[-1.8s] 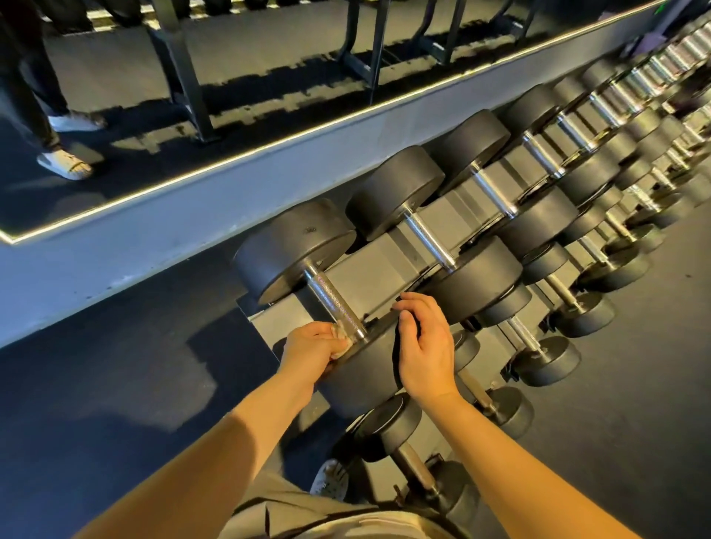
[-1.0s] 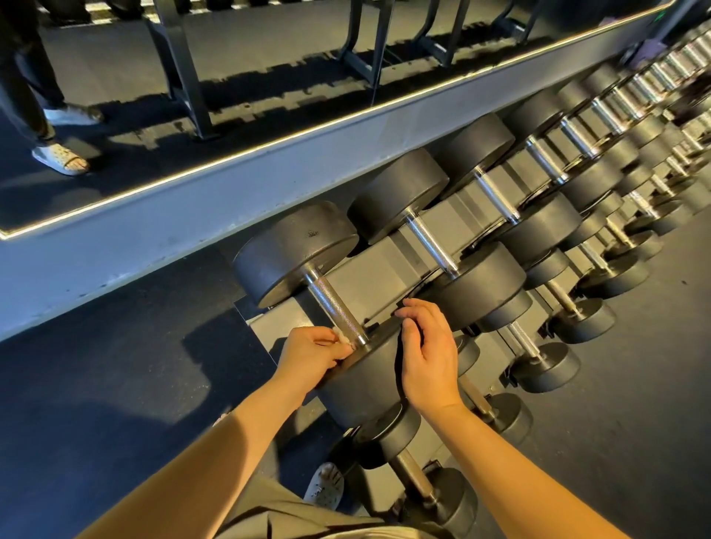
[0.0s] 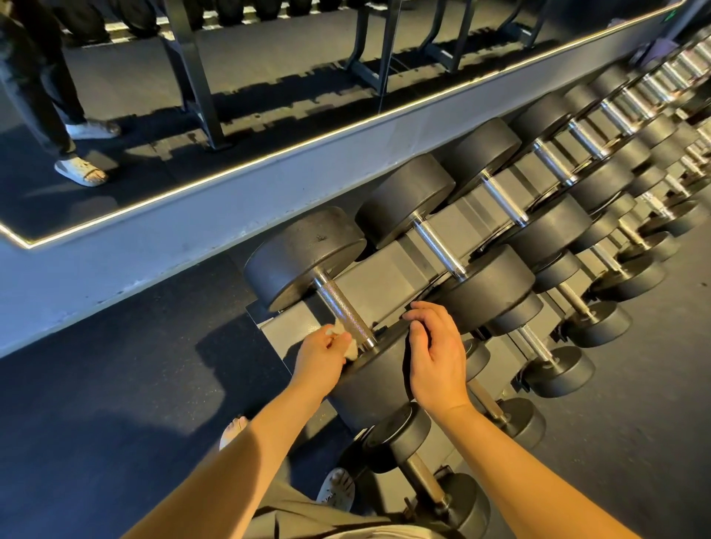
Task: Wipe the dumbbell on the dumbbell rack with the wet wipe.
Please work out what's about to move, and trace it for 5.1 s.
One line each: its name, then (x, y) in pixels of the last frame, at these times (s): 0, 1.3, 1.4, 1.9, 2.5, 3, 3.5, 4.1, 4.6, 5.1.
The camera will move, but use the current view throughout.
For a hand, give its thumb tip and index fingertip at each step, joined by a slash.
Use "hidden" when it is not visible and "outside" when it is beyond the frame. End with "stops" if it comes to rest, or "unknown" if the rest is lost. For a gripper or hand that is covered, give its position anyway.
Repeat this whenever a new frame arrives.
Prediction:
crumpled white wet wipe: (344, 341) (346, 336) (345, 340) (359, 313) (409, 222) (438, 208) (410, 241) (410, 228) (425, 216) (422, 219)
left hand: (348, 335)/(355, 340) (373, 338)/(362, 359) (367, 344)/(359, 359) (364, 324)/(361, 325) (397, 240)/(412, 237) (441, 157)/(448, 149) (439, 169)/(449, 166) stops
right hand: (420, 318)/(401, 313) (420, 318)/(402, 314) (419, 318)/(402, 314) (399, 297)/(390, 296) (400, 229)/(406, 233) (443, 206)/(443, 206) (419, 225)/(416, 239) (414, 227)/(416, 224) (414, 221)/(415, 221) (420, 218)/(421, 215)

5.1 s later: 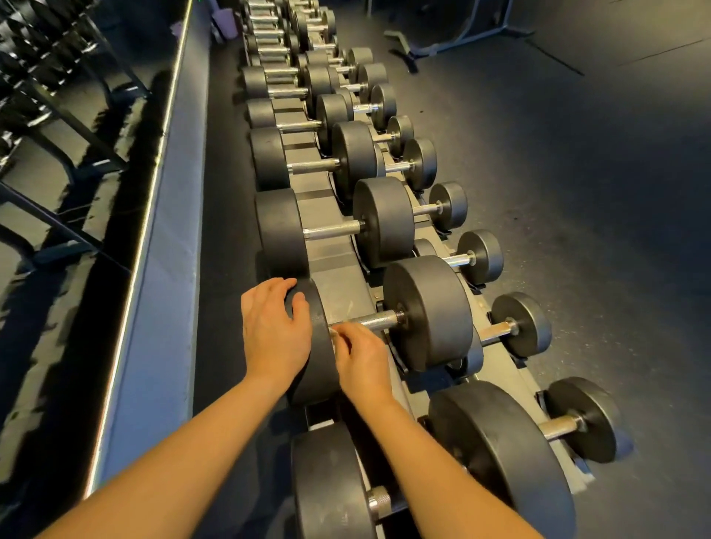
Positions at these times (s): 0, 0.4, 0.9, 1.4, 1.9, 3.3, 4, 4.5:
crumpled white wet wipe: (333, 333) (348, 329) (366, 325) (383, 320) (394, 330) (395, 316) (390, 327) (378, 331)
left hand: (297, 294)/(295, 280) (297, 294)/(294, 280) (298, 294)/(296, 279) (296, 295)/(295, 280) (297, 294)/(295, 280) (394, 313)/(388, 318) (402, 321)/(391, 320) (387, 319)/(385, 332)
right hand: (333, 335)/(328, 331) (324, 320)/(325, 315) (334, 323)/(336, 321) (379, 321)/(381, 319) (397, 336)/(393, 331) (395, 321)/(398, 301) (459, 264)/(453, 267) (459, 270)/(454, 272)

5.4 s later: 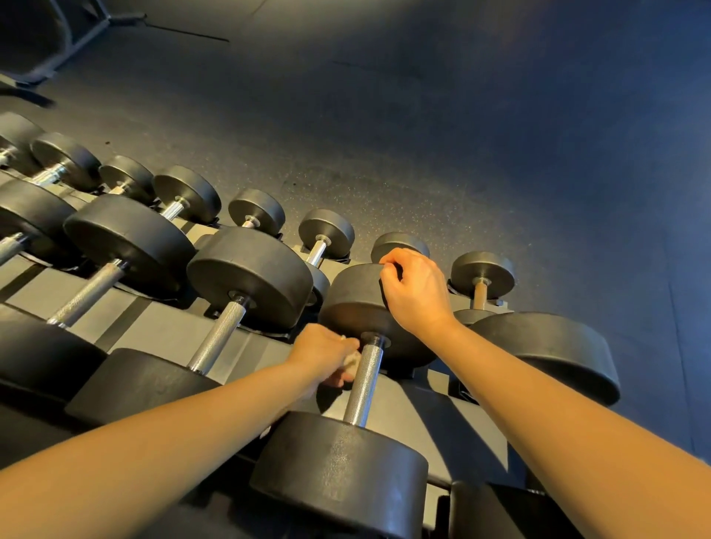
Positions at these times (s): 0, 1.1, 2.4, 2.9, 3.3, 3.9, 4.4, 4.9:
crumpled white wet wipe: (351, 361) (347, 384) (382, 355) (385, 344) (358, 402) (258, 319) hidden hidden
left hand: (357, 342)/(355, 357) (349, 388)/(348, 379) (388, 356)/(386, 348) (375, 363)/(381, 353) (376, 387)/(369, 397) (246, 312)/(261, 294) (116, 344)/(120, 340) (117, 343)/(118, 339)
right hand: (390, 261)/(381, 264) (390, 262)/(382, 264) (391, 263)/(382, 269) (390, 262)/(382, 267) (390, 261)/(383, 267) (256, 305)/(247, 305) (197, 368)/(185, 366) (188, 371)/(183, 374)

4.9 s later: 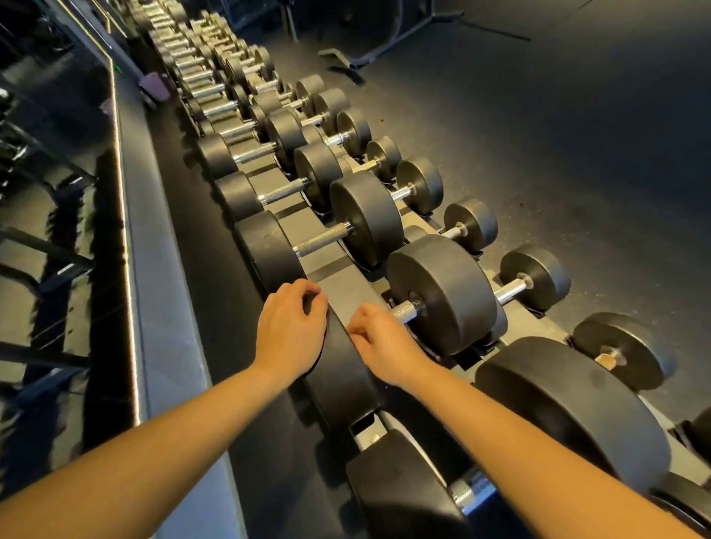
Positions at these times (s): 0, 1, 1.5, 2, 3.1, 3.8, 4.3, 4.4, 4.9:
crumpled white wet wipe: hidden hidden (392, 309) (408, 311) (403, 299) (415, 322) (411, 297) (413, 304) (416, 308)
left hand: (320, 291)/(322, 287) (321, 292)/(321, 289) (320, 292)/(321, 289) (319, 291)/(321, 289) (318, 291)/(319, 286) (347, 288)/(352, 282) (415, 301)/(397, 309) (417, 300)/(398, 303) (402, 301)/(412, 323)
right hand: (349, 338)/(346, 337) (351, 331)/(354, 333) (395, 317)/(396, 312) (401, 320)/(397, 323) (403, 290)/(410, 316) (419, 322)/(406, 329) (407, 301)/(397, 299) (421, 306)/(407, 309) (467, 241)/(455, 254)

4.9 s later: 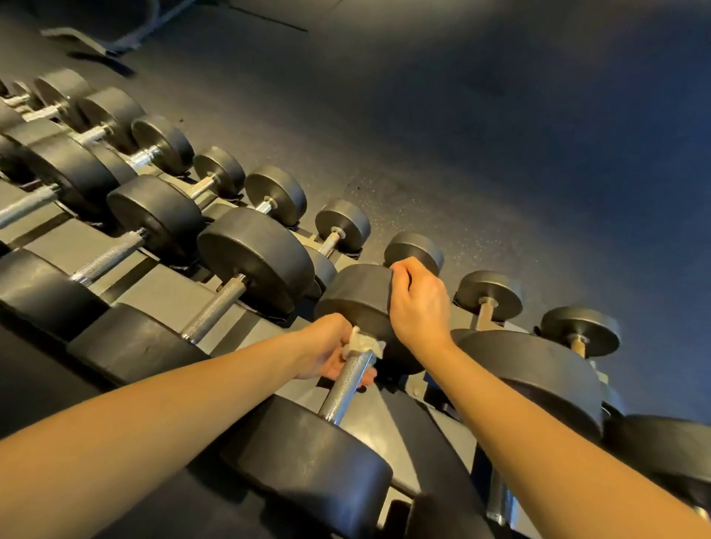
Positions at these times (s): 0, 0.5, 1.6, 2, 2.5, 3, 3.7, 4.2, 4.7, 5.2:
crumpled white wet wipe: (363, 345) (363, 346) (365, 342) (360, 353) (335, 396) (355, 365) (355, 356) (370, 364) (341, 373) (344, 358)
left hand: (349, 344)/(363, 360) (362, 335)/(372, 353) (352, 336)/(346, 350) (352, 349)/(342, 361) (341, 401)/(316, 401) (362, 381)/(335, 380) (364, 346)/(347, 361) (370, 370)/(363, 373) (314, 350)/(318, 350) (277, 374)/(274, 395)
right hand: (402, 266)/(393, 282) (398, 268)/(388, 271) (399, 268)/(391, 268) (400, 268)/(392, 269) (399, 269)/(390, 271) (397, 268)/(391, 272) (396, 270)/(390, 272) (401, 296)/(400, 276) (352, 372)/(340, 356) (349, 371)/(346, 358)

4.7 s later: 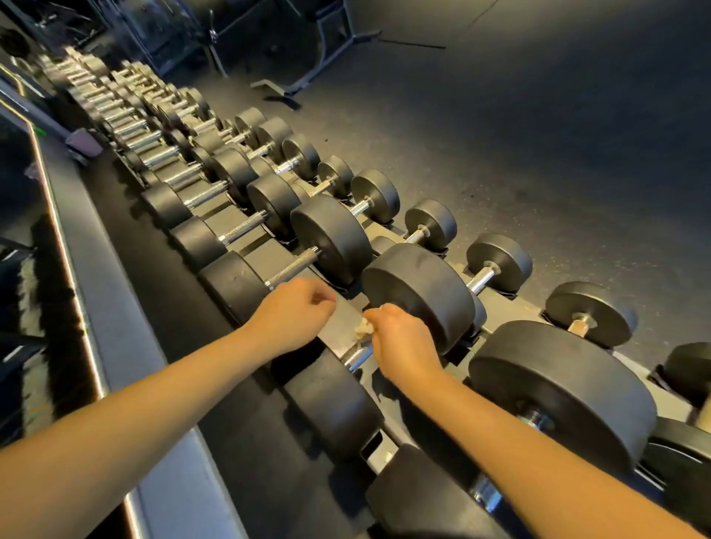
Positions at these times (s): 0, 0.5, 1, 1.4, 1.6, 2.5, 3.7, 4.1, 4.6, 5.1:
crumpled white wet wipe: (363, 329) (373, 320) (372, 357) (372, 357) (366, 366) (335, 302) hidden (274, 281) (282, 286) (277, 275)
left hand: (333, 295)/(339, 299) (309, 313)/(307, 330) (309, 312)/(308, 330) (310, 312)/(308, 329) (309, 313)/(309, 329) (251, 259)/(254, 258) (226, 250)/(240, 243) stops
right hand: (372, 330)/(366, 315) (374, 332)/(376, 321) (375, 360)/(373, 354) (371, 365)/(363, 354) (363, 368)/(355, 367) (337, 293)/(337, 298) (259, 278)/(263, 278) (267, 282)/(266, 280) (280, 289)/(280, 287) (276, 283)/(275, 282)

